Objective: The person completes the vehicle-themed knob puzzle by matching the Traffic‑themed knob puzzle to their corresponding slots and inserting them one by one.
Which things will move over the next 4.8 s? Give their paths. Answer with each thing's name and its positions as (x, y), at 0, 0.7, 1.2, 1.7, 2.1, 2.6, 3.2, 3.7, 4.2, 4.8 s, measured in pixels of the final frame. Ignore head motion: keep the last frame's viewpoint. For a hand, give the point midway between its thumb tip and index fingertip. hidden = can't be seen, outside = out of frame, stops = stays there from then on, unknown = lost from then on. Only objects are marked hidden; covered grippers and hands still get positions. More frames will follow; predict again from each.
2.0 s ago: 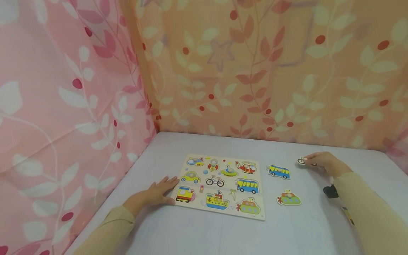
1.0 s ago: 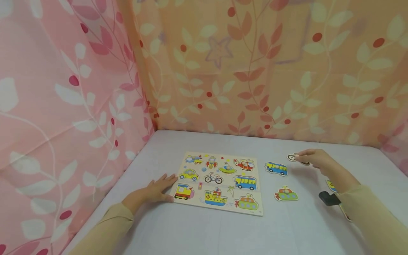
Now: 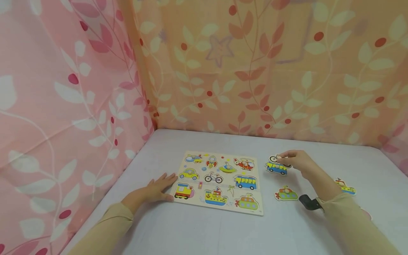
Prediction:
bicycle puzzle piece: (279, 160) (264, 161) (255, 164) (247, 165) (240, 168) (230, 172) (221, 176) (215, 178) stops
right hand: (277, 160) (262, 161) (253, 163) (245, 165) (237, 168) (227, 172) (219, 176) (212, 178) (210, 179) (227, 167)

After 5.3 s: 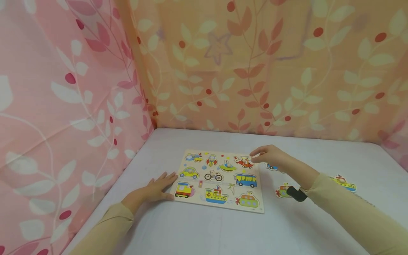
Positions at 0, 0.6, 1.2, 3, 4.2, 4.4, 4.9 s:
blue bus puzzle piece: (275, 167) (275, 167) (275, 167) (277, 166) (270, 167) (268, 168) (261, 172)
right hand: (250, 159) (269, 160) (276, 162) (279, 166) (271, 168) (268, 169) (261, 172)

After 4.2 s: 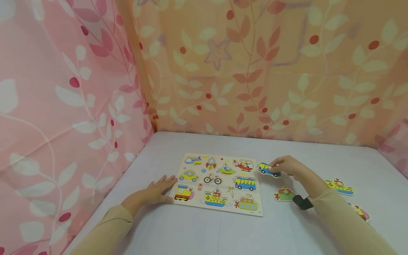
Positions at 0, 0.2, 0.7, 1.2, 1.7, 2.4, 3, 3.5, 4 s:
blue bus puzzle piece: (268, 170) (266, 171) (260, 175) (252, 179) (246, 183) stops
right hand: (269, 171) (266, 172) (260, 175) (253, 180) (246, 182) (244, 183) (266, 172) (291, 169) (315, 172)

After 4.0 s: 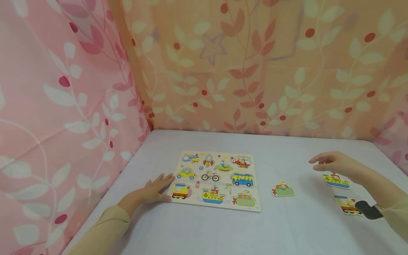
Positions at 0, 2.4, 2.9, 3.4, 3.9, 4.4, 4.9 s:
train puzzle piece: (348, 205) (349, 205) (336, 194) (323, 181) (307, 176) (296, 174) (285, 173)
right hand: (312, 167) (351, 206) unknown

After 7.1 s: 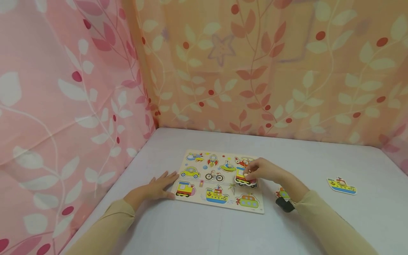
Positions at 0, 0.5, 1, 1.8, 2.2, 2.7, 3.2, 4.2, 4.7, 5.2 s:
train puzzle piece: (246, 176) (236, 178) (225, 183) (209, 184) (201, 186) (191, 187) (188, 188) stops
right hand: (244, 178) (234, 180) (224, 185) (207, 186) (198, 188) (188, 189) (187, 189) (217, 175) (254, 171) (285, 172)

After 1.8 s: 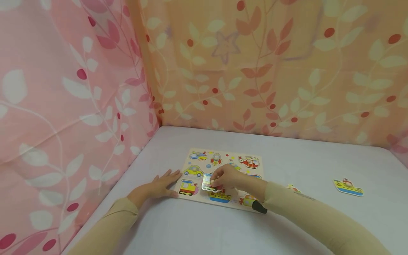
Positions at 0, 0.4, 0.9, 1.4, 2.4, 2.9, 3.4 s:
train puzzle piece: (212, 183) (204, 185) (194, 186) (191, 187) stops
right hand: (210, 185) (201, 187) (191, 188) (191, 188) (220, 174) (258, 171) (290, 173)

